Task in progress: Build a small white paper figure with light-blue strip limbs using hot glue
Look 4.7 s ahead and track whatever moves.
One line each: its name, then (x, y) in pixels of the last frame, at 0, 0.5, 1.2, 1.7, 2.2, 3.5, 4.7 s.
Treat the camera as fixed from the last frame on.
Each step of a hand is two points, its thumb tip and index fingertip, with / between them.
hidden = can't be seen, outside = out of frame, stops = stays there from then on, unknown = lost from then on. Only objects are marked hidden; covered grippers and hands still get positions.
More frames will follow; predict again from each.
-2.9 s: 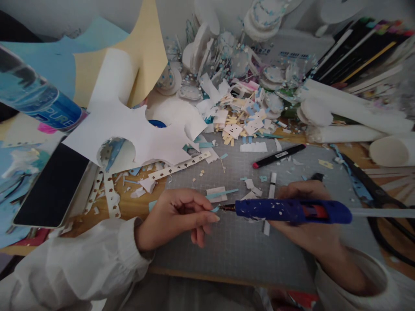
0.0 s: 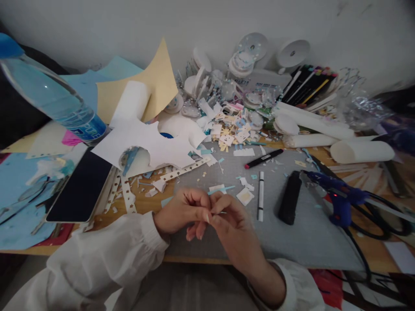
white paper figure with blue strips: (218, 189) (218, 189) (221, 188) (223, 189) (223, 189) (229, 194) (225, 188)
short light-blue paper strip: (211, 214) (219, 207) (228, 198) (225, 201) (226, 204) hidden hidden
left hand: (214, 213)/(203, 220) (216, 202)/(217, 188) (223, 202)/(216, 186) (222, 207)/(217, 185) (222, 209)/(219, 187) (219, 200)/(217, 197) (217, 194)/(213, 191)
right hand: (209, 218)/(214, 216) (234, 179)/(235, 179) (232, 198)/(249, 197) (229, 202)/(245, 198) (228, 201)/(229, 197) (224, 203)/(224, 203) (226, 197)/(233, 208)

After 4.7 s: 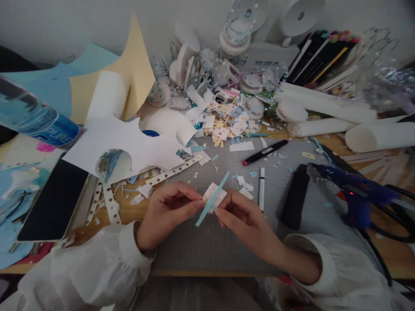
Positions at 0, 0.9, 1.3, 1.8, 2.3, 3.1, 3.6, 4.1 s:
light-blue paper rectangle: (173, 215) (173, 215) (173, 215) (173, 215) (173, 215) (173, 215) (198, 254) (205, 242)
black utility knife: (296, 197) (296, 197) (296, 197) (296, 197) (296, 197) (296, 197) (306, 193) (272, 284)
left hand: (205, 204)/(200, 201) (205, 198)/(210, 195) (209, 274)/(221, 262) unknown
right hand: (215, 209)/(225, 219) (327, 234)/(324, 241) (264, 270)/(275, 287) outside outside (321, 211)/(319, 197) (306, 206)/(309, 185) (275, 304)/(265, 263)

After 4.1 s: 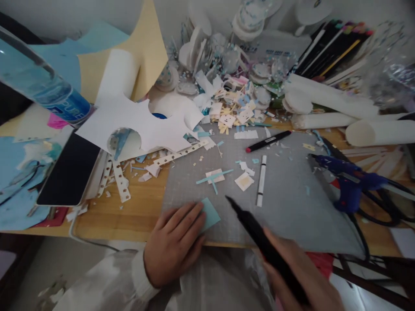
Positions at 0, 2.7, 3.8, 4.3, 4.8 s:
longer light-blue paper strip: hidden (215, 210) (212, 234) (325, 241) (272, 247)
light-blue paper rectangle: (207, 215) (208, 217) (192, 238) (159, 174) (155, 171)
black utility knife: (266, 248) (298, 262) (283, 172) stops
left hand: (201, 233)/(209, 216) (203, 232)/(210, 216) (206, 241)/(221, 234) (165, 184)/(168, 166) (192, 217)/(201, 206)
right hand: (267, 265)/(262, 231) (305, 282)/(295, 245) (235, 239)/(225, 242) (326, 255)/(309, 243) (271, 269)/(277, 286)

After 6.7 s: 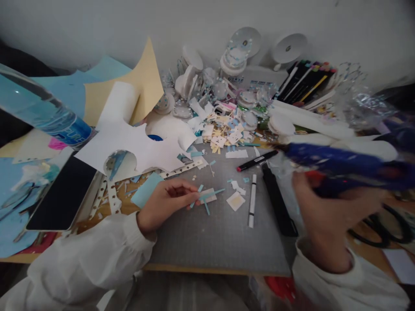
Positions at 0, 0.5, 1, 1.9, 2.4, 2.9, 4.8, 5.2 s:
blue hot glue gun: (344, 167) (276, 205) (269, 206) (271, 207) (270, 206) (271, 205) (334, 198) (334, 198)
longer light-blue paper strip: (196, 195) (205, 200) (206, 202) (206, 202) (206, 202) (206, 200) (201, 199) (220, 218)
left hand: (204, 194)/(200, 195) (204, 200)/(203, 197) (204, 206)/(200, 201) (203, 205)/(200, 200) (204, 205)/(200, 200) (203, 204)/(200, 200) (199, 207)/(191, 202) (217, 239)/(204, 205)
right hand: (287, 170)/(300, 181) (246, 203)/(255, 200) (243, 205)/(252, 199) (247, 203)/(253, 199) (248, 201)/(254, 199) (249, 201)/(253, 199) (276, 264)/(280, 261) (208, 226)/(207, 223)

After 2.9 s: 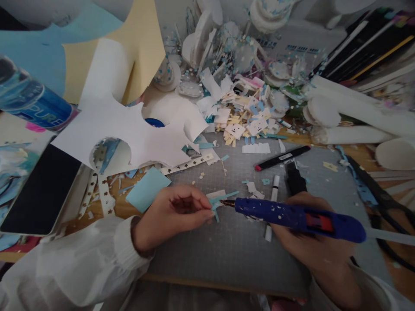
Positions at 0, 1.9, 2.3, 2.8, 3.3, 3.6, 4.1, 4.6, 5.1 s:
blue hot glue gun: (300, 219) (378, 213) stops
white paper figure with blue strips: (217, 196) (217, 196) (217, 196) (217, 196) (217, 200) (215, 196) (217, 204) (218, 207) (219, 209)
short light-blue paper strip: (217, 216) (217, 216) (217, 216) (217, 216) (221, 220) (218, 218) (220, 227) (224, 230) (224, 234)
longer light-blue paper strip: (216, 206) (212, 223) (245, 268) (246, 250) (247, 236) (248, 229) (239, 231) (242, 234) (238, 234)
left hand: (214, 217)/(210, 211) (213, 236)/(200, 218) (245, 305)/(218, 227) (224, 210)/(220, 195) (229, 213)/(218, 202) (223, 206)/(213, 196) (220, 215)/(214, 201) (223, 224)/(216, 209) (226, 226)/(218, 213)
right hand: (272, 213)/(280, 212) outside (228, 273)/(225, 260) (311, 220)/(294, 218) (267, 196)/(261, 193) (242, 224)/(243, 225) (228, 218)/(238, 227) (228, 217)/(239, 226) (227, 218)/(227, 220)

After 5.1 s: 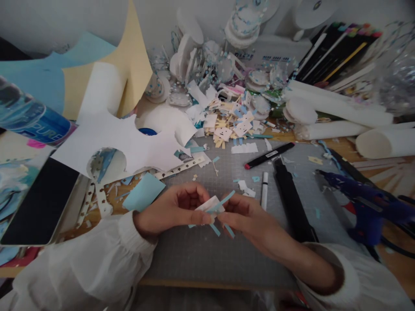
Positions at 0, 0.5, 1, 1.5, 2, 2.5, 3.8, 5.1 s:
white paper figure with blue strips: (211, 207) (210, 208) (209, 199) (201, 191) (195, 209) (196, 211) (193, 212) hidden
short light-blue paper strip: (215, 230) (215, 229) (210, 220) (207, 208) (213, 219) (213, 221) (208, 229) hidden
longer light-blue paper strip: (228, 228) (229, 230) (221, 220) (218, 200) (212, 199) (213, 206) (212, 215) hidden
left hand: (215, 221)/(208, 210) (216, 217)/(210, 210) (209, 202)/(211, 196) (208, 203)/(207, 181) (211, 229)/(210, 204) (211, 225)/(207, 208) (213, 221)/(210, 222) (232, 229)/(232, 201)
right hand: (216, 214)/(218, 217) (213, 208)/(217, 212) (217, 213)/(222, 225) (346, 277)/(330, 303) (222, 213)/(226, 214) (223, 209)/(227, 214) (221, 222)/(219, 231) (266, 185)/(257, 180)

